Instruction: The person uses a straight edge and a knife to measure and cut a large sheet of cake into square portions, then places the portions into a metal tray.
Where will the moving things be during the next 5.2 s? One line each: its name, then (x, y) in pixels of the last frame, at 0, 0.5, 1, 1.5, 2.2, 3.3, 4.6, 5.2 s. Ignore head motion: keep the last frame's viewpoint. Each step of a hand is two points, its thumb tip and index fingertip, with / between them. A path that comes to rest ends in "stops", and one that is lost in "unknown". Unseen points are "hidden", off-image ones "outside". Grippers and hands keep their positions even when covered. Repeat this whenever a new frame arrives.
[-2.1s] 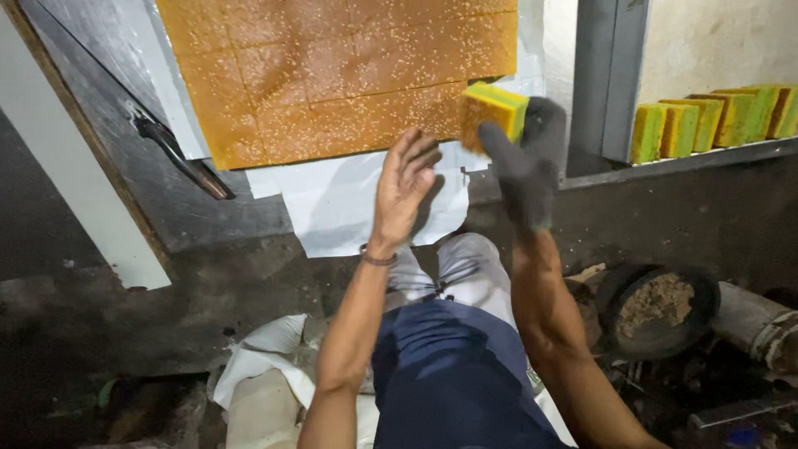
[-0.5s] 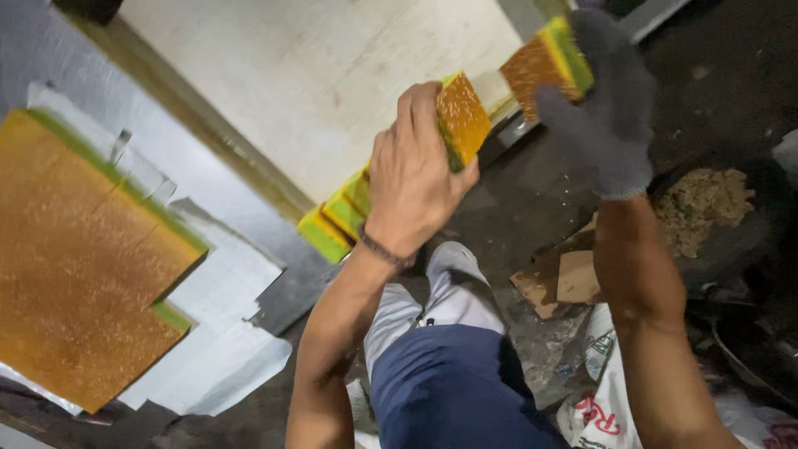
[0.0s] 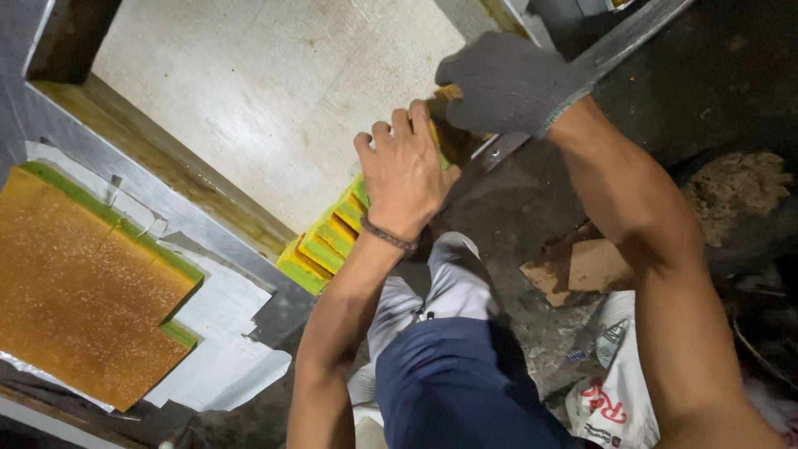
layered cake square: (435, 143) (438, 146) (425, 221) stops
layered cake square: (450, 100) (464, 127) (450, 201) stops
layered cake square: (163, 349) (163, 349) (163, 349) (163, 349) (161, 397) (181, 404) (453, 165) hidden
layered cake square: (141, 368) (141, 368) (141, 368) (141, 368) (141, 368) (332, 338) (479, 144) hidden
left hand: (458, 175)/(417, 103) (453, 179)/(425, 111) (354, 269)/(297, 205) (186, 438)/(161, 422) (135, 447)/(133, 413) (219, 424)/(142, 392) (467, 197)/(429, 122) (228, 408)/(203, 386)
right hand: (446, 109)/(460, 90) (461, 135)/(442, 105) (462, 234)/(451, 173) (207, 406)/(200, 372) (134, 425)/(127, 386) (343, 347)/(338, 293) (480, 152)/(448, 116) (257, 390)/(238, 365)

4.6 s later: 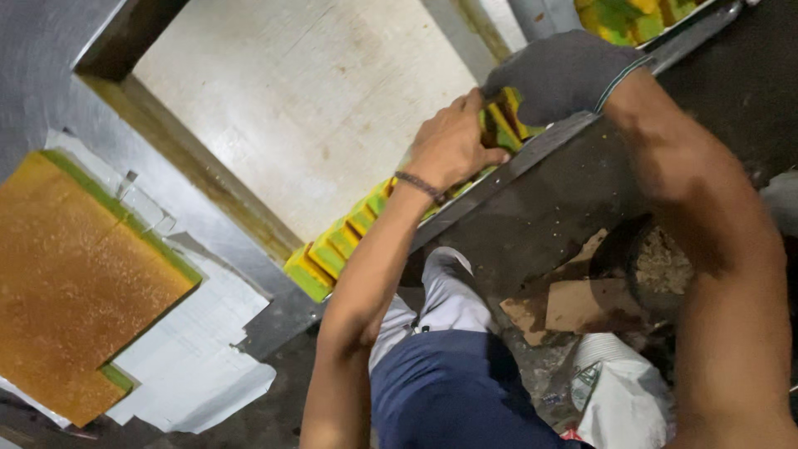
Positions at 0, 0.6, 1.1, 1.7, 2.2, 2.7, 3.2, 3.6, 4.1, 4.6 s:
layered cake square: (495, 130) hidden hidden hidden (500, 182) stops
layered cake square: (517, 115) hidden hidden hidden (585, 105) stops
layered cake square: (77, 403) (77, 403) (77, 403) (109, 399) (210, 313) (267, 261) (281, 278) stops
layered cake square: (105, 385) (105, 385) (105, 385) (152, 375) (293, 254) (306, 233) (299, 266) stops
layered cake square: hidden hidden hidden (164, 295) (164, 295) (164, 295) (164, 295) (164, 295) (196, 326) (166, 366)
layered cake square: hidden hidden hidden (136, 321) (136, 321) (136, 321) (136, 321) (136, 321) (136, 321) (175, 315)
left hand: (506, 160)/(474, 92) (245, 369)/(220, 344) (116, 384)/(93, 387) (129, 389)/(101, 388) (232, 306)/(192, 286) (284, 258)/(263, 224) (279, 278)/(244, 241) (201, 360)/(174, 341) (153, 380)/(156, 329) (188, 373)/(149, 359)
right hand: (520, 120)/(490, 90) (287, 340)/(269, 314) (138, 381)/(135, 342) (170, 379)/(170, 328) (299, 260)/(294, 216) (302, 238)/(285, 203) (278, 257)/(243, 222) (216, 265)/(220, 238) (200, 317)/(213, 274) (205, 299)/(204, 260)

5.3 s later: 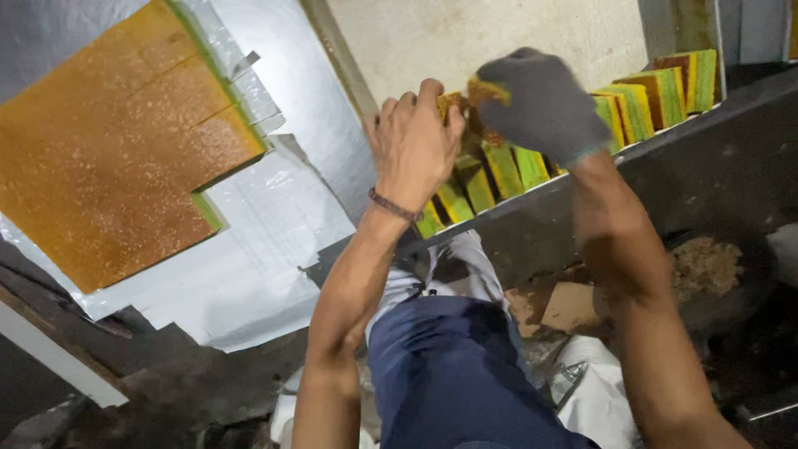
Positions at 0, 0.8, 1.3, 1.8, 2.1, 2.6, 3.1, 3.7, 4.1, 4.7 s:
layered cake square: (451, 110) (452, 164) stops
layered cake square: (487, 105) (483, 149) stops
layered cake square: (188, 222) (188, 222) (188, 222) (168, 272) (129, 326) (185, 263) (533, 94) (519, 105) (521, 127) (521, 127)
layered cake square: (156, 239) (156, 239) (156, 239) (156, 239) (156, 246) (300, 222) (558, 84) (548, 97) (545, 116) (545, 116)
layered cake square: (92, 271) (92, 271) (92, 271) (92, 271) (92, 271) (92, 271) (92, 271) (92, 271) (92, 271) (133, 263)
layered cake square: (123, 256) (123, 256) (123, 256) (123, 256) (123, 256) (123, 256) (123, 256) (123, 256) (123, 256) (134, 273)
left hand: (451, 111)/(436, 96) (463, 141)/(450, 89) (186, 289)/(164, 269) (142, 311)/(145, 273) (132, 353)/(115, 315) (238, 274)/(149, 254) (509, 130)/(525, 37) (529, 134)/(510, 78) (216, 256)/(181, 235) (117, 271)/(83, 269)
right hand: (480, 103)/(480, 77) (491, 122)/(487, 67) (240, 217)/(252, 174) (192, 248)/(205, 196) (189, 243)/(196, 205) (339, 220)/(335, 163) (543, 86)/(546, 56) (545, 100)/(524, 59) (328, 270)/(314, 233) (151, 271)/(154, 231)

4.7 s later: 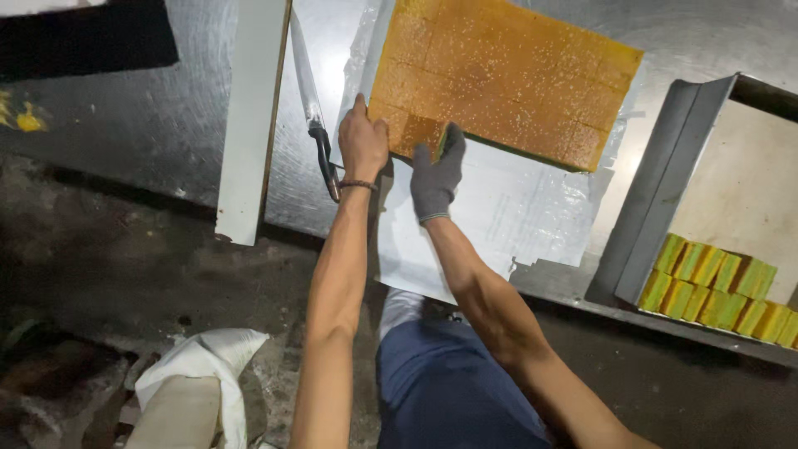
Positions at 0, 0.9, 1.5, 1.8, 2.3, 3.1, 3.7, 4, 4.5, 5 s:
layered cake square: (388, 126) (508, 168) outside (769, 288) outside stops
layered cake square: (425, 137) (780, 325) outside (793, 290) outside stops
layered cake square: (581, 147) (581, 147) (581, 147) (581, 147) (581, 147) (582, 163) (544, 176) (705, 219) outside outside
layered cake square: (545, 137) (545, 137) (545, 137) (545, 137) (545, 137) (545, 137) (600, 178) (787, 273) outside outside
left hand: (382, 120)/(356, 94) (483, 178)/(491, 132) (739, 288)/(788, 262) (710, 293)/(718, 264) (692, 213)/(705, 176) (535, 143)/(544, 129) (531, 196)/(527, 151) (676, 249)/(680, 185) outside (797, 345)/(797, 307)
right hand: (420, 146)/(454, 127) (747, 325)/(785, 309) (767, 275)/(773, 264) (747, 286)/(745, 260) (766, 244)/(784, 218) (615, 152)/(617, 146) (577, 184)/(623, 168) (750, 267)/(797, 246) outside outside

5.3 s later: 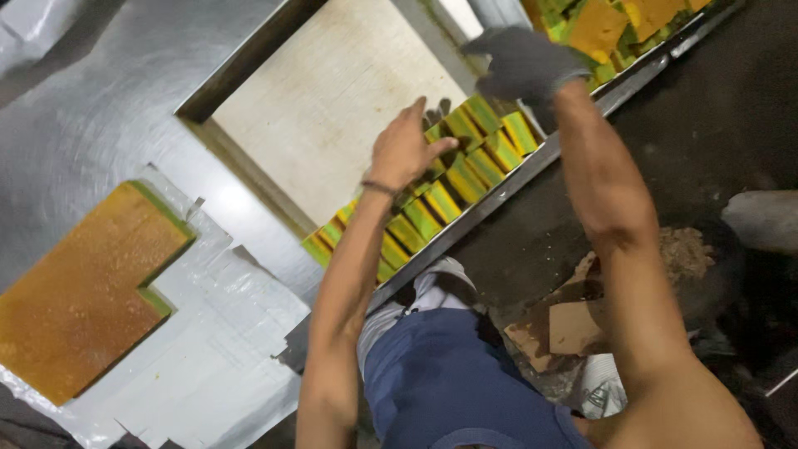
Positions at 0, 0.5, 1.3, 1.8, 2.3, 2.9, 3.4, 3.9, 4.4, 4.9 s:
layered cake square: (142, 309) (142, 309) (128, 381) (90, 405) (283, 224) (303, 224) (310, 218) (307, 212) (269, 241) (269, 241)
layered cake square: (116, 334) (116, 334) (147, 318) (160, 308) (309, 194) (322, 204) (320, 209) (317, 214) (315, 220) (336, 281)
left hand: (452, 145)/(419, 102) (196, 325)/(167, 311) (105, 409)/(95, 388) (112, 418)/(64, 413) (291, 250)/(263, 208) (318, 251)/(285, 205) (331, 238)/(286, 191) (319, 229)/(283, 173) (311, 259)/(250, 202) (336, 317)/(293, 274)
right hand: (479, 87)/(465, 46) (214, 281)/(220, 258) (130, 333)/(136, 301) (142, 321)/(145, 282) (285, 202)/(293, 175) (321, 202)/(292, 195) (330, 175)/(302, 158) (329, 184)/(307, 161) (323, 206)/(311, 179) (346, 283)/(331, 255)

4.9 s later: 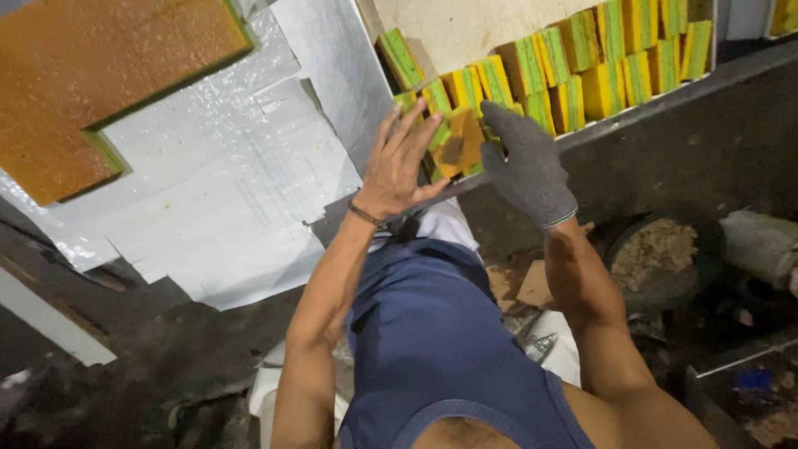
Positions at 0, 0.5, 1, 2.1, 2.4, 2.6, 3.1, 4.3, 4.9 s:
layered cake square: (458, 145) (460, 146) (441, 159) (465, 152) (461, 156) (459, 156) (459, 156) (467, 152) (455, 173)
left hand: (447, 184)/(436, 115) (441, 170)/(438, 129) (429, 177)/(420, 137) (455, 158)/(445, 151) (440, 149)/(437, 140) (435, 145)/(435, 137) (441, 143)/(443, 140) (436, 174)/(423, 129) (309, 202)/(274, 174)
right hand: (486, 148)/(484, 109) (476, 155)/(462, 145) (445, 163)/(448, 150) (501, 126)/(495, 119) (500, 128)/(492, 120) (499, 127)/(493, 118) (499, 125)/(494, 117) (493, 125)/(467, 101) (421, 161)/(411, 129)

